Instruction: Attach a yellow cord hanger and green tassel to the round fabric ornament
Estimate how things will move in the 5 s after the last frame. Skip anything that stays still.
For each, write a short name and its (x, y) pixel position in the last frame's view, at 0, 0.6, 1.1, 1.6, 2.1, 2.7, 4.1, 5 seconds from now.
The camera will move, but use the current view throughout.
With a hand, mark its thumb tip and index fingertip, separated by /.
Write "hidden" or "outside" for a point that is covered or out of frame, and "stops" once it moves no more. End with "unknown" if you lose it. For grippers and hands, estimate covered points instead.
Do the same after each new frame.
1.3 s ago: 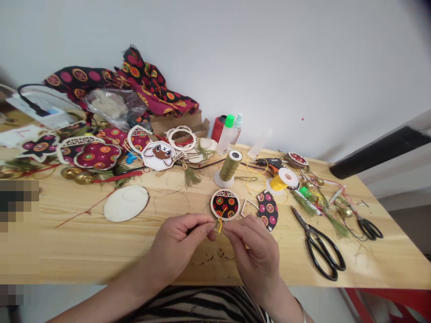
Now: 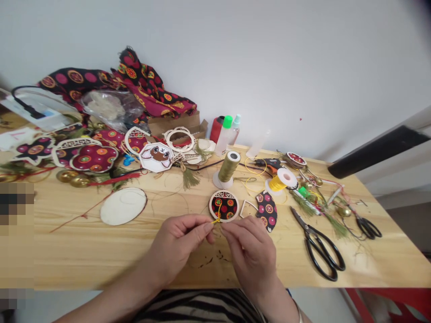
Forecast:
left hand: (214, 225)/(213, 241) (212, 225)/(213, 240) (218, 231)/(215, 252) (211, 224)/(210, 242) (209, 226)/(216, 230) (209, 222)/(210, 237) (205, 230)/(215, 229) (210, 224)/(211, 232)
right hand: (229, 229)/(221, 231) (226, 227)/(219, 230) (220, 223)/(209, 226) (226, 231)/(214, 234) (222, 233)/(213, 233) (224, 228)/(218, 233) (210, 243)/(210, 258) (217, 235)/(212, 244)

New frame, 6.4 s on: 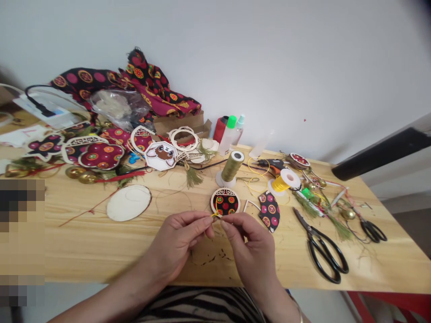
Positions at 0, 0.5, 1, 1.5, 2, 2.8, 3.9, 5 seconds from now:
left hand: (214, 218)/(215, 226) (213, 221)/(216, 228) (211, 225)/(216, 229) (212, 225)/(214, 236) (214, 221)/(215, 231) (212, 227)/(218, 232) (214, 224)/(216, 236) (214, 225)/(216, 236)
right hand: (228, 223)/(222, 222) (223, 224)/(217, 222) (224, 224)/(217, 227) (225, 226)/(217, 227) (229, 224)/(222, 223) (224, 225)/(218, 228) (228, 226)/(221, 227) (221, 232)/(217, 238)

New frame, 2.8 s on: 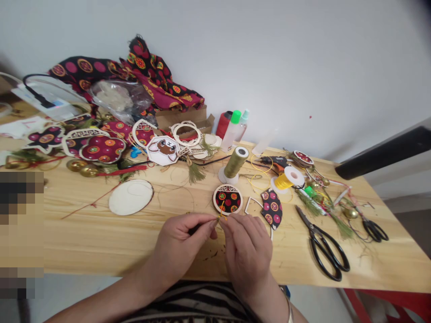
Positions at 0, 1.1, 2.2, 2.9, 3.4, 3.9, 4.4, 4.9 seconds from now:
yellow cord with green tassel threads: (221, 214) (222, 214) (222, 219) (221, 216) (228, 221) (228, 221) (226, 224) (225, 226)
left hand: (215, 223)/(221, 228) (216, 220)/(219, 232) (217, 221)/(218, 232) (216, 219)/(216, 234) (223, 225)/(221, 246) (225, 226)/(222, 245) (220, 225)/(222, 237) (216, 225)/(221, 234)
right hand: (227, 221)/(221, 224) (231, 222)/(224, 223) (224, 228)/(220, 234) (230, 227)/(224, 230) (227, 221)/(222, 223) (229, 224)/(220, 227) (231, 224)/(223, 226) (226, 228)/(220, 230)

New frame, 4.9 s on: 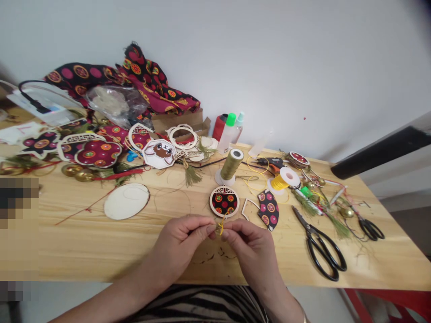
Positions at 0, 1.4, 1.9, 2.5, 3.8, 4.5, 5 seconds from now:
yellow cord with green tassel threads: (221, 228) (222, 226) (219, 224) (218, 223) (225, 214) stops
left hand: (212, 227)/(217, 236) (218, 227)/(215, 246) (217, 225)/(215, 243) (217, 223)/(216, 235) (220, 215)/(221, 216) (221, 211)/(220, 218) (222, 217)/(218, 223)
right hand: (222, 230)/(216, 232) (225, 228)/(218, 232) (222, 228)/(218, 231) (220, 228)/(216, 233) (221, 218)/(220, 225) (225, 222)/(221, 229) (228, 222)/(227, 223)

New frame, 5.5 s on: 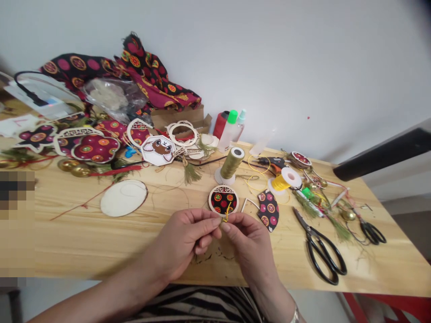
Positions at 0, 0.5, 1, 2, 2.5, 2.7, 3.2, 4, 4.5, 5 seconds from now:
yellow cord with green tassel threads: (226, 217) (227, 220) (227, 222) (227, 231) (228, 237) (228, 238) (227, 243) (228, 246) (227, 249) (227, 245)
left hand: (223, 218)/(220, 226) (221, 220)/(221, 224) (220, 223)/(223, 227) (219, 223)/(222, 233) (222, 225)/(222, 238) (223, 228)/(223, 239) (222, 232)/(222, 242) (222, 238)/(222, 247) (219, 242)/(219, 250) (221, 238)/(219, 247)
right hand: (221, 224)/(226, 221) (222, 225)/(224, 224) (223, 224)/(225, 224) (222, 228)/(223, 228) (223, 232)/(223, 234) (225, 234)/(225, 235) (226, 237)/(225, 239) (225, 240)/(225, 242) (225, 243)/(223, 241) (223, 241)/(221, 239)

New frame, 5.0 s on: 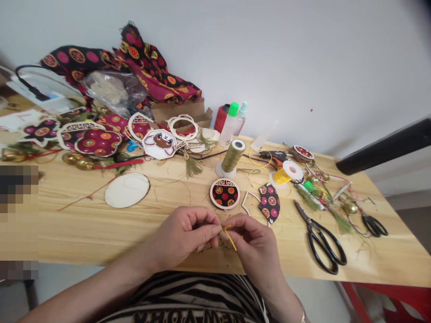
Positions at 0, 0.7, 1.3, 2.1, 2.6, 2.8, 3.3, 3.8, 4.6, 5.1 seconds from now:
yellow cord with green tassel threads: (228, 235) (228, 231) (227, 230) (228, 225) stops
left hand: (222, 228)/(220, 237) (222, 221)/(217, 231) (222, 220)/(217, 231) (221, 220)/(217, 229) (220, 218)/(218, 226) (220, 216)/(221, 215) (221, 217)/(219, 222) (222, 220)/(220, 225) stops
right hand: (223, 232)/(222, 230) (218, 232)/(222, 231) (221, 228)/(222, 228) (221, 224)/(222, 226) stops

